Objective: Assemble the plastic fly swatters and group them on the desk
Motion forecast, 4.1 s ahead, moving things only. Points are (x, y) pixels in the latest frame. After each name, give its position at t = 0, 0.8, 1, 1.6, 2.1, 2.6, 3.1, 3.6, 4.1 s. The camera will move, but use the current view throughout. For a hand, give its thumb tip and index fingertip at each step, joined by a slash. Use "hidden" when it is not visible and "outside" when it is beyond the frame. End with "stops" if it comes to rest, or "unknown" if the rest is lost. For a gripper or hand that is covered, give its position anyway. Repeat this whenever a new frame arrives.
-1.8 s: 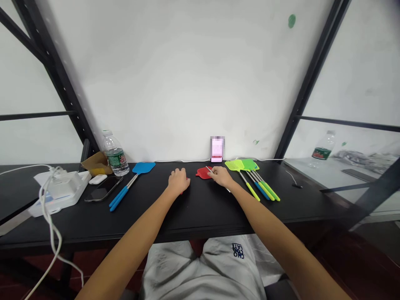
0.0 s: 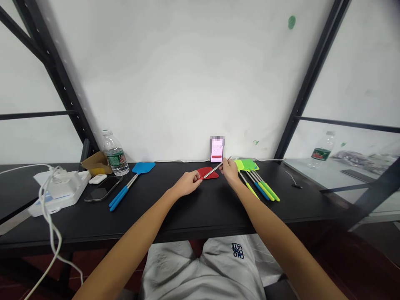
red fly swatter head: (207, 173) (207, 173) (207, 173) (204, 175) (202, 173) (201, 175) (206, 173) (221, 166) (221, 167)
silver metal swatter rod: (216, 167) (213, 170) (206, 172) (199, 171) (192, 173) (190, 173) (193, 172) (197, 174) (198, 174)
left hand: (202, 181)/(200, 182) (201, 179)/(199, 181) (202, 177)/(200, 180) (198, 175)/(197, 179) (194, 178)/(190, 179) (193, 178)/(189, 180) (196, 177)/(193, 179) (198, 177)/(196, 182) (199, 177)/(196, 182)
right hand: (222, 156)/(220, 164) (220, 158)/(220, 164) (211, 163)/(210, 168) (204, 171)/(202, 176) (205, 179)/(206, 174) (205, 180)/(204, 176) (210, 170)/(210, 170) (231, 160)/(227, 164) (230, 161)/(226, 165)

